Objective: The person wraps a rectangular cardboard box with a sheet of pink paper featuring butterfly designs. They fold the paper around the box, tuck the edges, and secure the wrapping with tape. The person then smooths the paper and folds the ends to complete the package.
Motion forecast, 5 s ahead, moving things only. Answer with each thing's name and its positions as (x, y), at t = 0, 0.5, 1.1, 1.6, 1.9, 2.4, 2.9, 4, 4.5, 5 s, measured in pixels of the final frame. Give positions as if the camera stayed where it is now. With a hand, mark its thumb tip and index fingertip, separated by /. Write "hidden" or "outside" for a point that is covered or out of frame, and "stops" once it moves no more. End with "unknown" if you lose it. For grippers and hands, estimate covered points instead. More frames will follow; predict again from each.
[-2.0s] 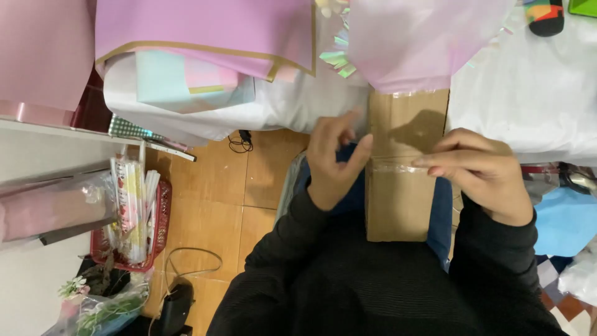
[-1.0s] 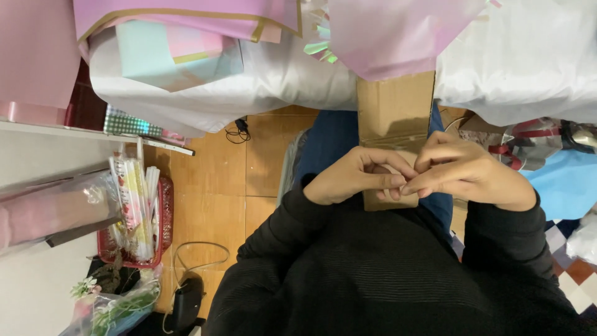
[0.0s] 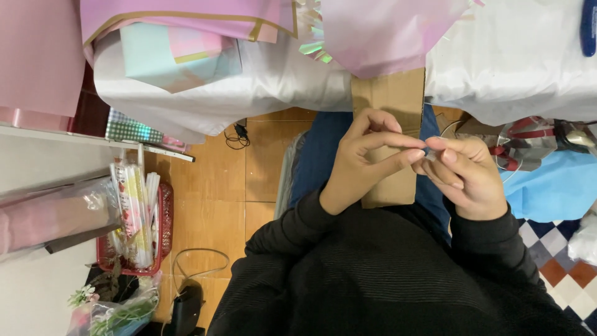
butterfly bouquet with cardboard box base and pink paper: (388, 67) (388, 67) (388, 67) (388, 67) (388, 67) (388, 67) (388, 67) (394, 56) (395, 55) (391, 53)
piece of clear tape: (428, 153) (426, 153) (394, 160) (377, 150) (367, 118) (351, 70) (352, 69) hidden hidden hidden
left hand: (416, 153)/(418, 145) (418, 154)/(419, 151) (374, 156)/(379, 154) (375, 155)/(372, 144) (356, 120)/(356, 122) (341, 73)/(342, 73) (346, 68)/(344, 64) (344, 62)/(343, 62) (348, 63)/(346, 65) (345, 59)/(345, 62)
right hand: (445, 154)/(432, 139) (442, 158)/(432, 144) (407, 171)/(396, 173) (391, 159)/(376, 150) (380, 124)/(380, 116) (362, 70)/(371, 74) (357, 67)/(373, 72) (405, 94)/(428, 73) (403, 91)/(426, 70) (401, 92)/(440, 46)

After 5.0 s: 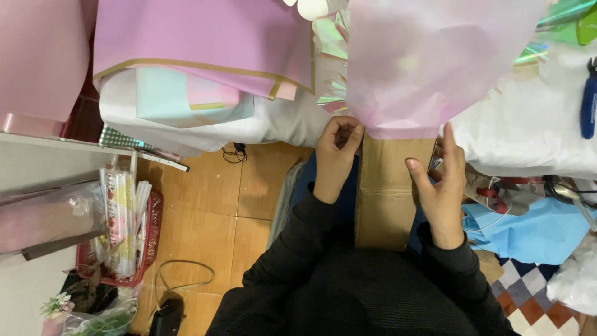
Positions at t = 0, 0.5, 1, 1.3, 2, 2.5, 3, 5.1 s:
butterfly bouquet with cardboard box base and pink paper: (403, 117) (404, 117) (458, 130) (470, 133) (473, 143) (392, 130) (399, 112) (404, 117)
left hand: (360, 124)/(360, 125) (363, 127)/(361, 128) (436, 165)/(416, 157) (457, 174)/(417, 143) (408, 177)/(393, 111) (395, 205)/(332, 160) (373, 186)/(348, 138) (386, 173)/(366, 137)
right hand: (411, 160)/(453, 125) (421, 159)/(445, 129) (463, 170)/(484, 137) (473, 174)/(493, 143) (480, 166)/(491, 142) (512, 179)/(500, 123) outside outside

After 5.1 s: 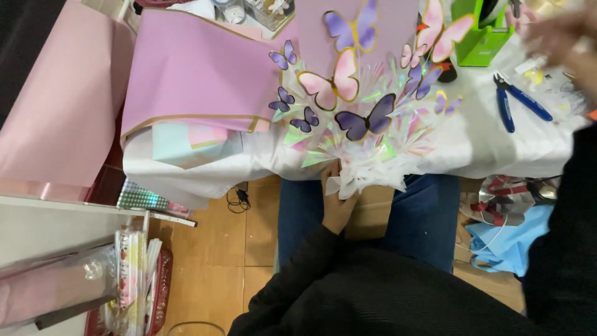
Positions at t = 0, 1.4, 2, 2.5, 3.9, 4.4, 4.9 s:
butterfly bouquet with cardboard box base and pink paper: (368, 140) (370, 152) (423, 187) (418, 192) (423, 186) (478, 140) (417, 128)
left hand: (359, 186)/(337, 158) (349, 189)/(335, 164) (349, 80)/(343, 73) (383, 92)/(380, 87) (365, 75)/(365, 77) (412, 233)/(418, 220) (427, 189)/(404, 147)
right hand: (514, 95)/(509, 77) (387, 197)/(404, 168) (463, 221)/(460, 201) (450, 228)/(447, 215) (453, 224)/(453, 210) (493, 183)/(518, 163) (438, 162)/(445, 139)

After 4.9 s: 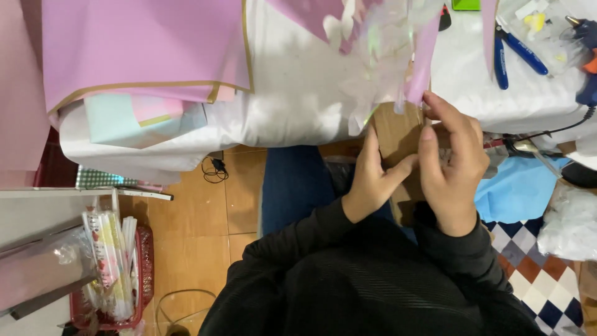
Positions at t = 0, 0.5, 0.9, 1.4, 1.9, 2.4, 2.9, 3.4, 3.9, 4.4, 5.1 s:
butterfly bouquet with cardboard box base and pink paper: (401, 89) (398, 83) (403, 83) (406, 85) (406, 84) (392, 78) (387, 80) (389, 84) (384, 84) (384, 82) (374, 78)
left hand: (411, 159)/(386, 111) (410, 155)/(371, 104) (413, 151)/(376, 102) (414, 150)/(382, 106) (413, 150)/(384, 114) (405, 146)/(369, 93) (402, 152)/(364, 99) (391, 143)/(351, 104) (394, 150)/(344, 102) (391, 149)/(336, 103) (390, 142)/(324, 91)
right hand: (426, 130)/(434, 101) (435, 110)/(420, 98) (438, 103)/(428, 94) (437, 99)/(433, 103) (446, 100)/(451, 100) (408, 102)/(413, 94) (403, 102)/(413, 95) (423, 96)/(418, 94) (420, 103)/(434, 119) (409, 102)/(423, 107) (400, 98)/(408, 97)

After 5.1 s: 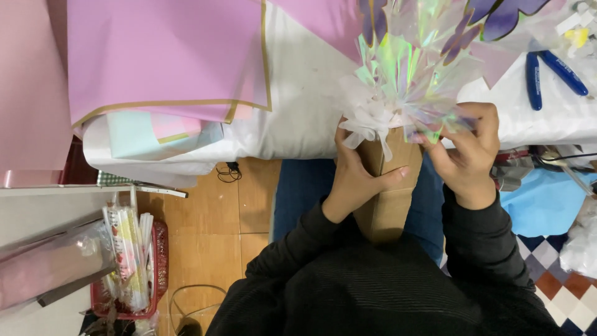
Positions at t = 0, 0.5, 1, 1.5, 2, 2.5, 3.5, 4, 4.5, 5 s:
butterfly bouquet with cardboard box base and pink paper: (396, 103) (397, 101) (395, 100) (389, 107) (388, 91) (337, 84) (316, 94) (313, 98) (318, 106) (321, 105)
left hand: (411, 172)/(343, 112) (411, 169)/(344, 109) (407, 170)/(337, 111) (406, 172)/(321, 117) (388, 167)/(299, 94) (328, 167)/(275, 93) (325, 176)/(259, 123) (331, 170)/(261, 123) (332, 170)/(273, 128) (340, 166)/(275, 129)
right hand: (424, 125)/(431, 125) (422, 128)/(427, 131) (450, 129)/(454, 132) (421, 133)/(439, 127) (428, 137)/(441, 130) (365, 143)/(364, 150) (425, 30)/(417, 33) (414, 36)/(415, 46) (404, 149)/(395, 150) (352, 139)/(349, 136)

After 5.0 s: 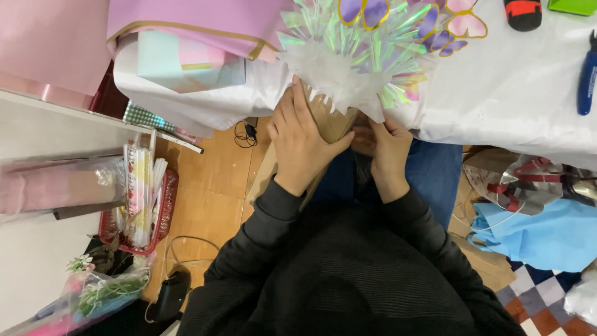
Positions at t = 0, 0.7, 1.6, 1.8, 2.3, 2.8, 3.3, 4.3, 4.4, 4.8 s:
butterfly bouquet with cardboard box base and pink paper: (347, 67) (344, 65) (343, 64) (345, 64) (382, 77) (390, 83) (394, 102) (464, 158) (459, 166) (451, 176)
left hand: (353, 136)/(294, 78) (355, 134)/(288, 77) (357, 133)/(287, 79) (359, 134)/(290, 82) (389, 138)/(338, 102) (393, 135)/(345, 101) (398, 150)/(358, 119) (377, 127)/(386, 120) (374, 88)/(382, 74) (397, 59)/(393, 56)
right hand: (371, 111)/(369, 110) (378, 108)/(378, 99) (385, 107)/(379, 102) (383, 108)/(378, 102) (413, 105)/(414, 99) (421, 105)/(421, 100) (421, 140)/(423, 128) (508, 196)/(502, 188) (501, 207)/(496, 198) (483, 226)/(486, 202)

